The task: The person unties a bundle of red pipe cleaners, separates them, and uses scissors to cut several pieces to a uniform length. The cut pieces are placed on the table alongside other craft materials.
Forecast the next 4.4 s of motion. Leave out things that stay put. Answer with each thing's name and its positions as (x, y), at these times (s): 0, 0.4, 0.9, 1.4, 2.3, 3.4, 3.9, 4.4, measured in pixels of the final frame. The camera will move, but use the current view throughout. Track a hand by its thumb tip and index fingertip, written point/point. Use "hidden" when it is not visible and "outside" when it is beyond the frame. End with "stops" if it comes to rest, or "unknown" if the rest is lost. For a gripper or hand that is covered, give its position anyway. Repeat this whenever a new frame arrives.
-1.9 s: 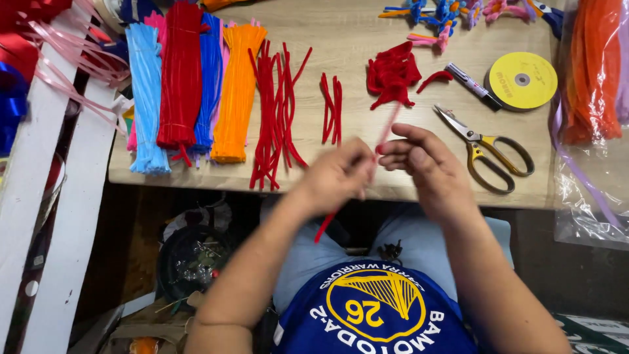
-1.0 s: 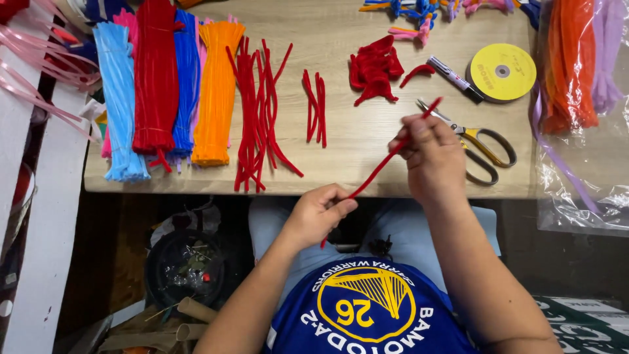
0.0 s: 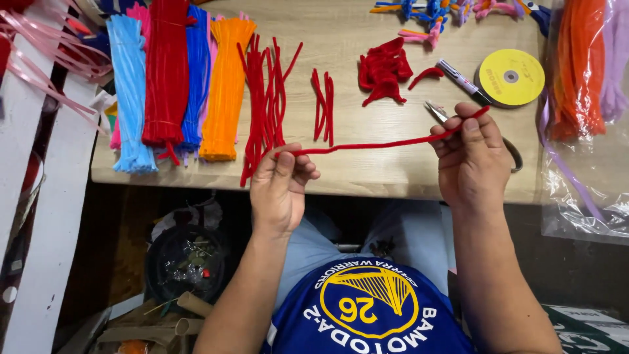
red pipe cleaner: (383, 145) (370, 212) (370, 213) (370, 215) (333, 159) (357, 185) (330, 178) (334, 171)
yellow-handled scissors: (472, 141) (472, 141) (472, 141) (472, 141) (472, 141) (472, 141) (467, 141) (390, 197)
left hand: (288, 155)/(296, 145) (339, 163)/(338, 144) (345, 162)/(349, 151) (345, 158)/(348, 149) (283, 133)/(287, 129) (350, 191)/(347, 173) (328, 159)/(337, 161) (332, 156)/(339, 152)
right hand: (472, 120)/(463, 108) (374, 167)/(379, 151) (350, 169)/(350, 161) (351, 169)/(351, 160) (369, 175)/(366, 158) (373, 184)/(367, 179) (471, 164)/(486, 143) (402, 221)/(384, 214)

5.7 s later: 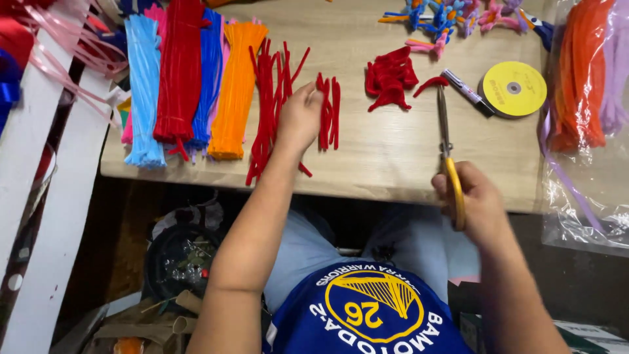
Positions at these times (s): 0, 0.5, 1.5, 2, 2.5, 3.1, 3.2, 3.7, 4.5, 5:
red pipe cleaner: hidden hidden (386, 184) (384, 175) (372, 166) (376, 203) (372, 204) (376, 222) (349, 157) (362, 150)
yellow-handled scissors: (448, 160) (479, 149) stops
left hand: (319, 92)/(314, 85) (284, 116)/(277, 118) (355, 203)/(359, 209) (307, 185)/(311, 181) (289, 163)/(300, 159) (352, 158)/(352, 144) (351, 162)/(352, 146) (359, 168)/(360, 158) (309, 130)/(311, 130) (313, 136)/(317, 136)
right hand: (433, 178)/(437, 180) (484, 167)/(500, 150) (446, 146)/(432, 145) (479, 145)/(467, 138) (468, 140)/(461, 131) (371, 168)/(377, 147) (365, 168)/(371, 155) (360, 172)/(366, 161) (384, 180)/(384, 162) (401, 168)/(405, 152)

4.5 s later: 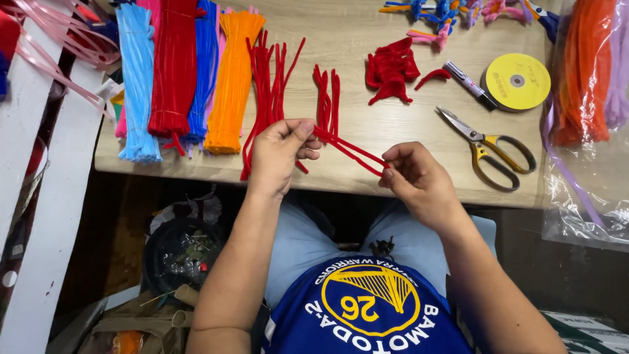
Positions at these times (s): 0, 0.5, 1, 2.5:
red pipe cleaner: (350, 151) (363, 145) (369, 159) (332, 154)
yellow-handled scissors: (483, 143) (483, 143) (483, 143) (366, 189)
left hand: (309, 124)/(311, 123) (313, 130)/(317, 130) (312, 146)/(310, 135) (325, 134)/(340, 133)
right hand: (386, 175)/(386, 157) (403, 163)/(408, 147) (401, 165)/(399, 155) (377, 213)/(358, 204)

